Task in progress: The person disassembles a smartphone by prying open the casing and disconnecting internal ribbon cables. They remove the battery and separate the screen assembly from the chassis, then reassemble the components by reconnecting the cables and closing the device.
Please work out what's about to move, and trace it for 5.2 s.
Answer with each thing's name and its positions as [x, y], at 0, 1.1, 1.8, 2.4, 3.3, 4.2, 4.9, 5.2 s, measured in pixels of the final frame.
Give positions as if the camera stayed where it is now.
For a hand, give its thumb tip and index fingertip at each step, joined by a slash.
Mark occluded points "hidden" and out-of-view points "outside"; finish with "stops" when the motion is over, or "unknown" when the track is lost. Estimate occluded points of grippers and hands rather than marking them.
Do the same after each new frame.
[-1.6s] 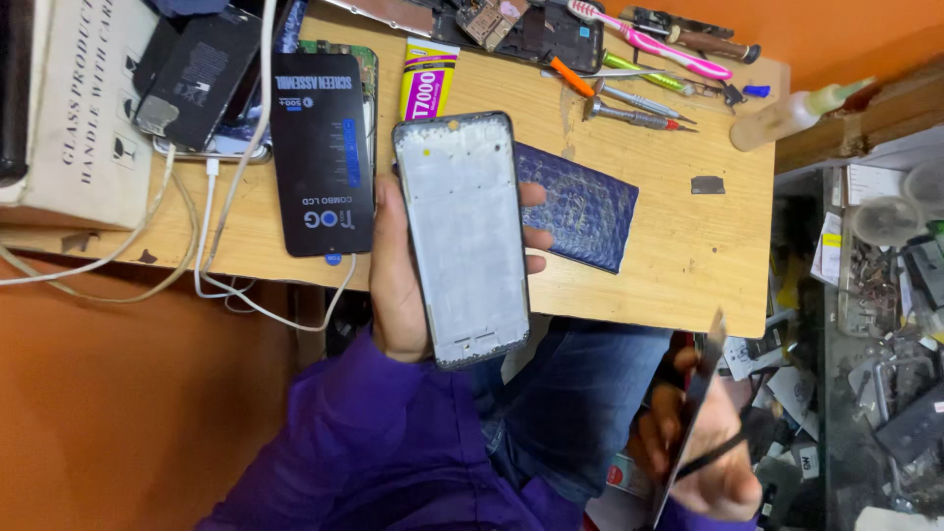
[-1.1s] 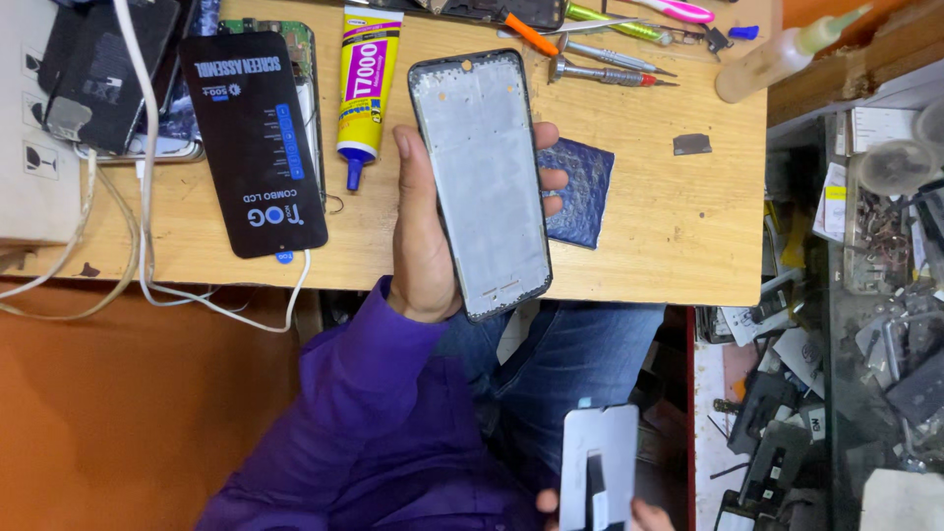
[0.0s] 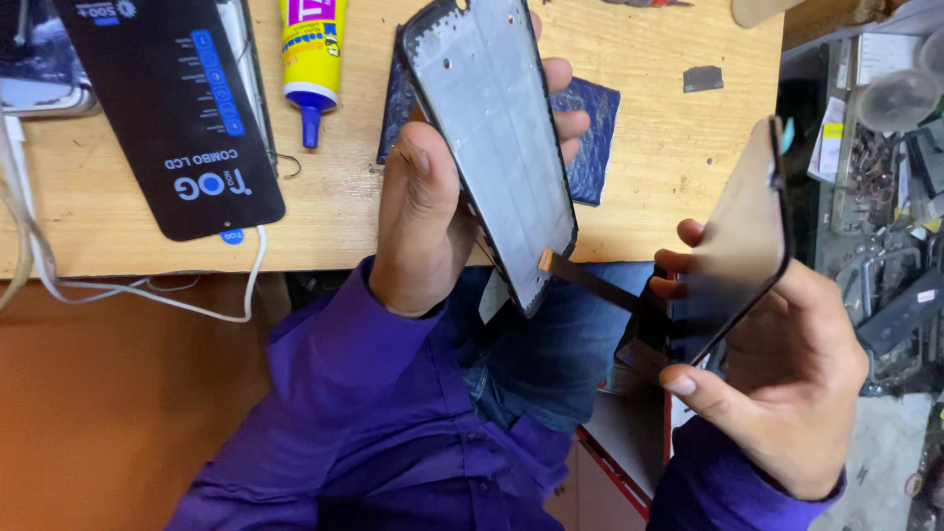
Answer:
smartphone chassis with silver plate and battery: [491, 148] [553, 165] [611, 186] [610, 244] [610, 252] stops
black phone screen with ribbon cable: [726, 251] [692, 192] [655, 208] [748, 253] [632, 253] [635, 261] [643, 264] [647, 270]
left hand: [409, 159]/[511, 59] [544, 202]/[536, 96] [597, 237]/[581, 115] [626, 355]/[577, 126] [565, 261]/[521, 145] [544, 243]/[505, 143] [554, 245]/[520, 149] [538, 234]/[507, 144]
right hand: [664, 373]/[742, 254] [656, 315]/[706, 173] [625, 326]/[696, 156] [679, 375]/[742, 203] [637, 351]/[743, 173] [630, 349]/[744, 194] [634, 338]/[699, 201] [648, 349]/[717, 192]

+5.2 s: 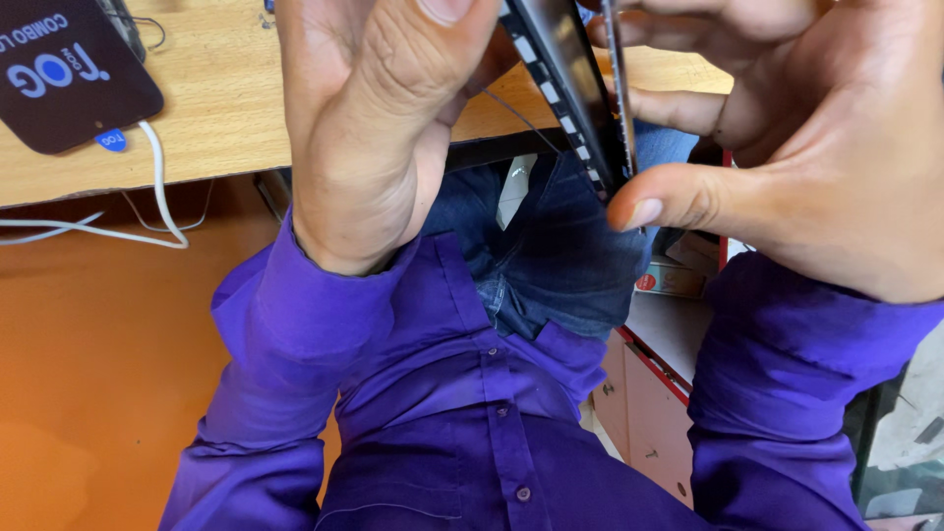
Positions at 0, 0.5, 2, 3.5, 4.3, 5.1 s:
smartphone chassis with silver plate and battery: [561, 74] [572, 67] outside outside [344, 14] [371, 21]
black phone screen with ribbon cable: [619, 81] [625, 74] outside outside outside outside
left hand: [428, 44]/outside [457, 48]/outside [484, 29]/outside [508, 19]/outside outside outside
right hand: [627, 202]/outside [627, 181]/outside [551, 209]/outside [549, 173]/outside [486, 226]/[533, 142] [551, 172]/[503, 154]

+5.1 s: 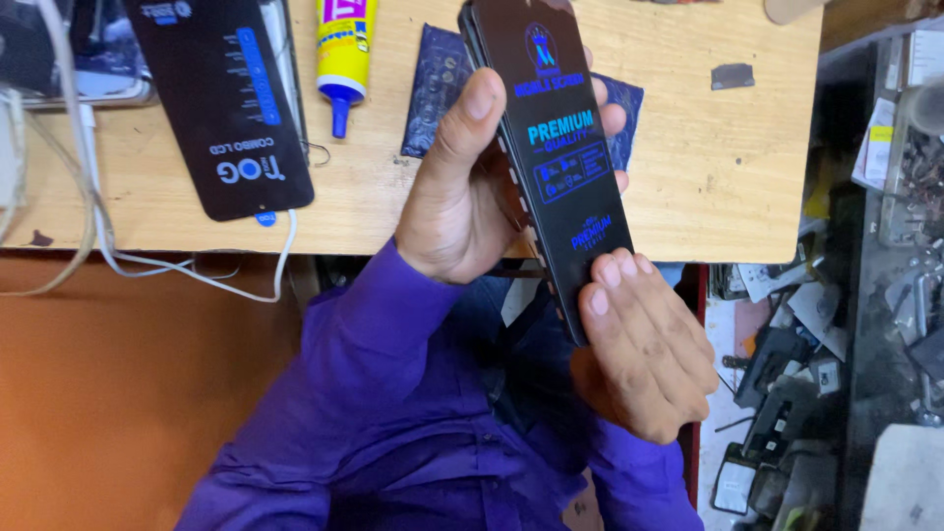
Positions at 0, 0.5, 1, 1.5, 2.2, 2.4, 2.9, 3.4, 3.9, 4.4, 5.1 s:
smartphone chassis with silver plate and battery: [525, 184] [534, 212] [565, 276] [604, 303] [650, 399] [658, 411] [653, 413] [617, 419] [630, 415] [681, 447] [624, 408]
black phone screen with ribbon cable: [561, 155] [570, 186] [594, 264] [637, 330] [649, 407] [657, 419] [652, 422] [615, 431] [629, 424] hidden hidden
left hand: [474, 82]/[582, 96] [496, 105]/[591, 68] [611, 205]/[648, 156] [676, 347]/[706, 261] [642, 446]/[666, 406] [639, 447]/[665, 407] [646, 463]/[678, 401] [613, 476]/[617, 409] [624, 466]/[630, 417] [679, 518]/[732, 503] [607, 486]/[648, 477]
right hand: [619, 299]/[598, 286] [596, 308]/[583, 298] [611, 377]/[593, 363] [682, 388]/[682, 332] [702, 409]/[717, 396] [702, 414]/[717, 398] [699, 412]/[714, 399] [678, 432]/[688, 399] [683, 425]/[692, 399] [709, 428]/[719, 408] [671, 372]/[661, 330]

